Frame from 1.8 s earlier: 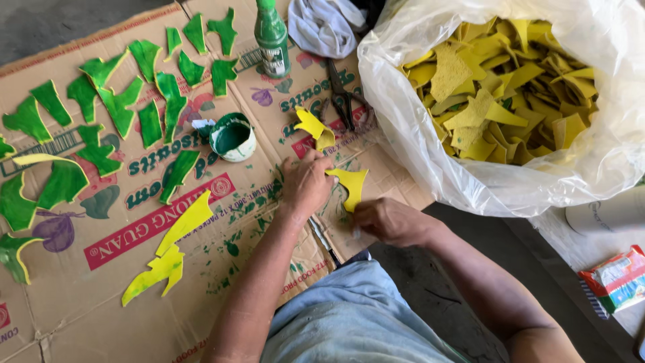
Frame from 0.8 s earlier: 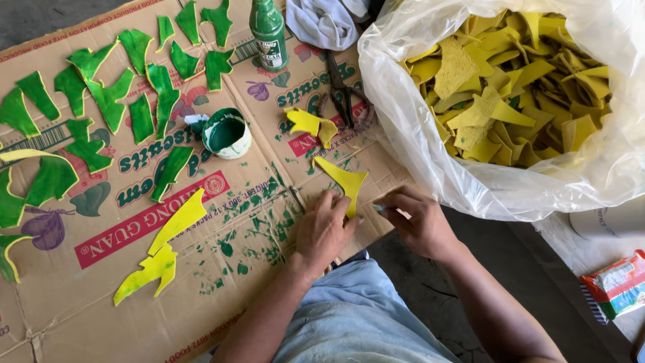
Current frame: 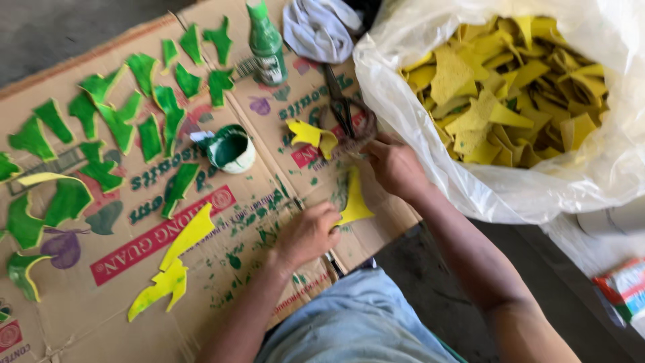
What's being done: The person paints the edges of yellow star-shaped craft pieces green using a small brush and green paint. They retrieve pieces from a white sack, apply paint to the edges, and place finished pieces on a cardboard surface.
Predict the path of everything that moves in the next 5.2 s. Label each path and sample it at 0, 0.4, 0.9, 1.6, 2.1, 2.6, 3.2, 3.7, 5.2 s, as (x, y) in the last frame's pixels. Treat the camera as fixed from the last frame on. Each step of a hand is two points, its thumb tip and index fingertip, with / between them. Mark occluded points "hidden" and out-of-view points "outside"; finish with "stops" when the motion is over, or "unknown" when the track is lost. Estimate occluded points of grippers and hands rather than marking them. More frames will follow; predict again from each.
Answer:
three-pointed yellow piece: (354, 205) (368, 210) (224, 257) (223, 252) stops
star-shaped yellow piece: (312, 137) (312, 137) (312, 137) (368, 185) (359, 205) (359, 206) (354, 206) (349, 204) (348, 200)
small white dabbing wad: (358, 155) (375, 134) hidden hidden hidden hidden (358, 207) hidden hidden
left hand: (339, 222)/(338, 216) (336, 226)/(339, 225) (233, 269)/(214, 243) (342, 188)/(347, 181) (349, 217)/(350, 210) (348, 215)/(351, 210) (350, 216)/(349, 181) (346, 224)/(349, 177) (345, 222)/(330, 175)
right hand: (363, 160)/(359, 152) (382, 140)/(377, 129) (319, 130)/(320, 126) (386, 179)/(378, 173) (374, 204)/(367, 180) (361, 178)/(360, 173) (370, 221)/(358, 208) (357, 213)/(352, 205) (350, 192)/(352, 190)

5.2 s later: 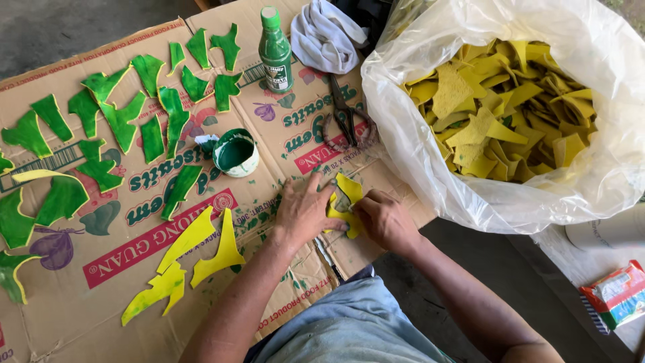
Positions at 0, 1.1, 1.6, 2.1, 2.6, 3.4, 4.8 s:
star-shaped yellow piece: (349, 205) (351, 213) (353, 206) (343, 199) (350, 203) (347, 210) (339, 180)
left hand: (346, 227)/(330, 180) (346, 221)/(335, 190) (347, 216)/(333, 183) (332, 207)/(331, 179) (331, 205)/(331, 177) (334, 208)/(320, 171) (337, 205)/(329, 187)
right hand: (351, 197)/(352, 196) (355, 200)/(356, 196) (371, 153)/(368, 149) (353, 210)/(348, 201) (370, 239)/(366, 233) (334, 175)/(334, 170) (355, 196)/(352, 188)

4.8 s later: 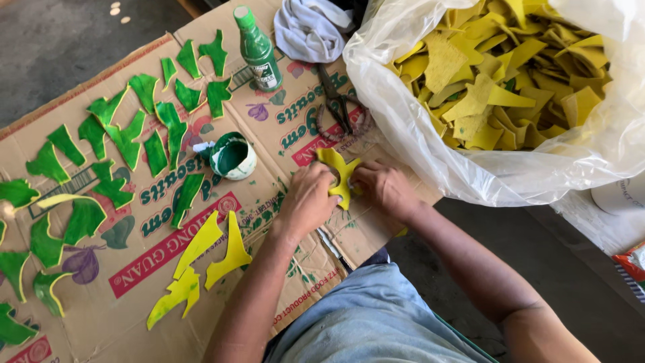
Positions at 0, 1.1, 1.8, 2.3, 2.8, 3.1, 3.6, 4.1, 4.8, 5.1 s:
star-shaped yellow piece: (341, 175) (342, 192) (350, 178) (347, 191) (349, 182) (349, 185) (341, 198) (344, 191) (341, 190) (337, 193)
small white dabbing wad: hidden hidden hidden (349, 176) hidden hidden hidden (362, 160) hidden hidden
left hand: (342, 200)/(332, 183) (328, 171)/(335, 161) (333, 179)/(340, 172) (345, 225)/(339, 177) (342, 195)/(336, 177) (336, 204)/(337, 181) (337, 210)/(326, 182) (336, 214)/(326, 183) (337, 213)/(324, 178) (326, 197)/(333, 177)
right hand: (358, 189)/(355, 182) (345, 182)/(345, 176) (330, 224)/(333, 215) (359, 190)/(355, 185) (339, 223)/(339, 216) (340, 245)/(333, 241) (341, 185)/(341, 180) (366, 174)/(362, 169) (348, 194)/(346, 189) (346, 215)/(341, 209)

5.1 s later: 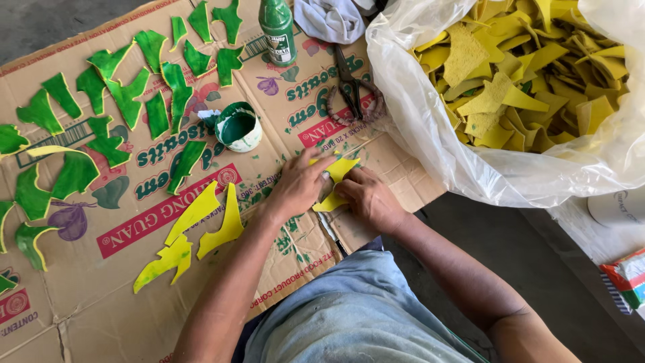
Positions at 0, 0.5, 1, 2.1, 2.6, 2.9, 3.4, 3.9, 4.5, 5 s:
star-shaped yellow piece: (340, 173) (333, 152) (334, 162) (331, 182) (368, 185) (347, 182) (338, 184) (343, 181) stops
small white dabbing wad: hidden hidden (343, 203) (397, 186) (394, 178) (394, 170) (373, 159) (353, 148) (367, 193) (386, 184)
left hand: (327, 176)/(337, 156) (325, 165)/(330, 150) (334, 198)/(326, 146) (339, 170)/(339, 168) (363, 161)/(358, 163) (343, 180)/(341, 165) (341, 188)/(329, 148) (345, 207)/(332, 157) (337, 199)/(340, 169) (337, 200)/(334, 164)
right hand: (345, 197)/(341, 190) (334, 182)/(331, 175) (352, 212)/(345, 205) (403, 189)/(401, 184) (406, 181)/(401, 176) (397, 179)/(396, 170) (344, 165)/(343, 161) (362, 152)/(358, 142) (371, 193)/(364, 195) (392, 188)/(387, 184)

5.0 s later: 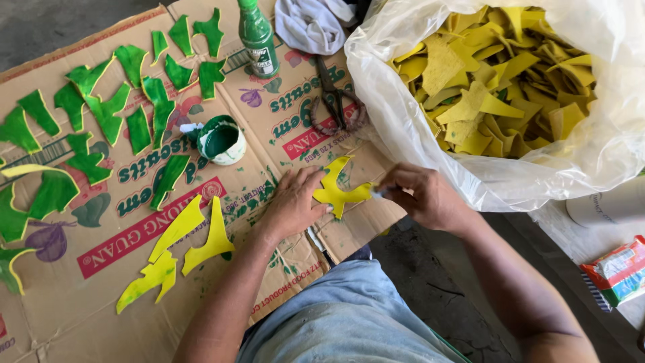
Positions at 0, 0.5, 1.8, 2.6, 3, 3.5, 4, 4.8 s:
star-shaped yellow piece: (337, 193) (332, 196) (330, 182) (360, 200) (353, 223) (184, 267) (167, 275) (167, 275)
small white dabbing wad: (376, 191) hidden hidden (396, 228) (388, 233) hidden hidden (374, 191)
left hand: (328, 208)/(324, 172) (323, 224)/(322, 166) (325, 206)/(323, 173) (343, 196)/(346, 192) (329, 233)/(333, 222) (221, 271)/(185, 244) (186, 271)/(148, 246) (339, 179)/(334, 176)
right hand: (382, 195)/(376, 190) (328, 199)/(319, 196) (343, 197)/(338, 197) (410, 229)/(401, 225) (401, 226)/(393, 221) (457, 121)/(448, 111) (494, 37)/(493, 63) (374, 203)/(365, 186)

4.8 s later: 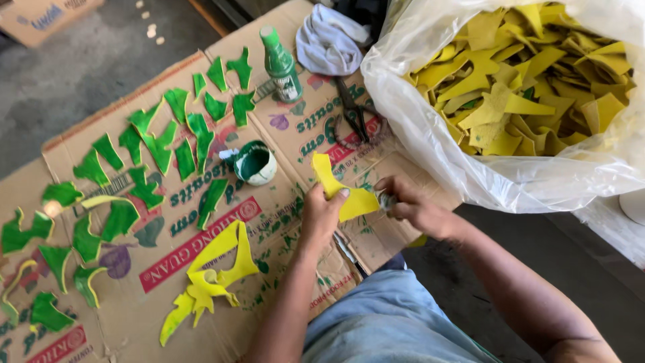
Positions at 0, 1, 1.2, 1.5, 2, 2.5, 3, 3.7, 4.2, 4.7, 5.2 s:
boot-shaped yellow piece: (346, 196) (337, 200) (338, 201) (340, 201) (347, 214) (345, 207) (334, 205) (339, 209) (340, 209) (338, 206) (336, 202)
small white dabbing wad: (385, 200) hidden hidden hidden (348, 152) (351, 180) (343, 200) hidden hidden hidden hidden
left hand: (350, 190)/(345, 188) (335, 230)/(330, 226) (335, 230)/(330, 226) (336, 229)/(331, 228) (338, 231)/(335, 216) (344, 218)/(332, 189) (338, 226)/(320, 188) (332, 231)/(326, 213) (332, 229)/(326, 212) (333, 227)/(323, 205) (333, 228)/(325, 192)
right hand: (385, 212)/(376, 196) (343, 221)/(334, 211) (343, 226)/(334, 220) (343, 211)/(337, 205) (352, 156)/(350, 152) (360, 175)/(359, 163) (351, 207)/(341, 193) (334, 180)/(334, 178) (329, 180)/(329, 179) (332, 176)/(333, 173) (352, 217)/(350, 217)

